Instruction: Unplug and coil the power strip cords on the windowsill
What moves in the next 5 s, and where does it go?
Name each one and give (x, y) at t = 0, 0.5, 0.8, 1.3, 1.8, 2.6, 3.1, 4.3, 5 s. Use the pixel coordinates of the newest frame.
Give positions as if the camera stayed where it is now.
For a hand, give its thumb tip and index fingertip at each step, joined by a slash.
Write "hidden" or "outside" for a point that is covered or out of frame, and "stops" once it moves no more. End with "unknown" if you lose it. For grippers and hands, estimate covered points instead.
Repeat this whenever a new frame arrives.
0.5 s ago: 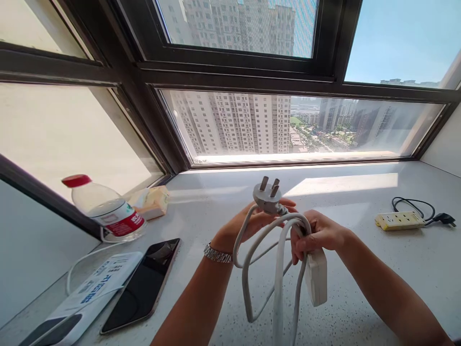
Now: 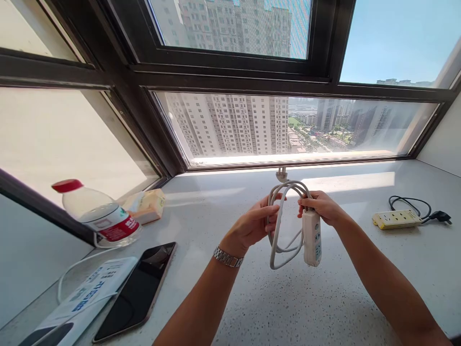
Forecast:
white power strip with grey cord: (311, 237) (317, 236) (318, 238) (337, 246) (330, 243) (324, 242) (324, 240) (319, 248) (329, 245)
left hand: (279, 206)/(282, 200) (295, 219)/(291, 207) (284, 201)/(283, 201) (278, 193)/(265, 206) (285, 203)/(271, 215) (255, 181)/(259, 196) (259, 183)/(269, 202) (276, 189)/(268, 214) (265, 185)/(275, 199)
right hand: (296, 202)/(301, 204) (300, 203)/(304, 203) (306, 209)/(297, 204) (307, 208)/(303, 208) (306, 193)/(304, 195) (304, 188)/(302, 195) (316, 178)/(314, 188) (299, 191)/(304, 202) (298, 197)/(308, 204)

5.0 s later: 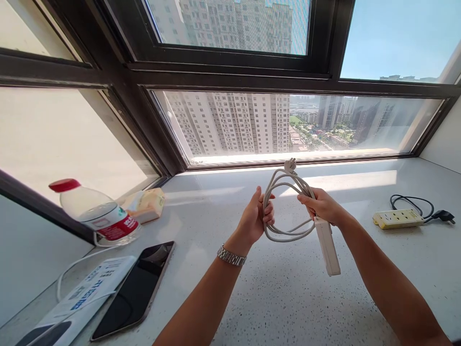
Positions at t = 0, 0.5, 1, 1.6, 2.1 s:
white power strip with grey cord: (327, 246) (339, 240) (325, 236) (320, 219) (365, 202)
left hand: (262, 184)/(273, 198) (281, 195)/(286, 203) (282, 196)/(281, 193) (293, 218)/(287, 211) (292, 220)/(291, 220)
right hand: (296, 196)/(306, 204) (309, 186)/(320, 194) (304, 186)/(315, 194) (321, 186)/(324, 194) (380, 190)/(391, 189)

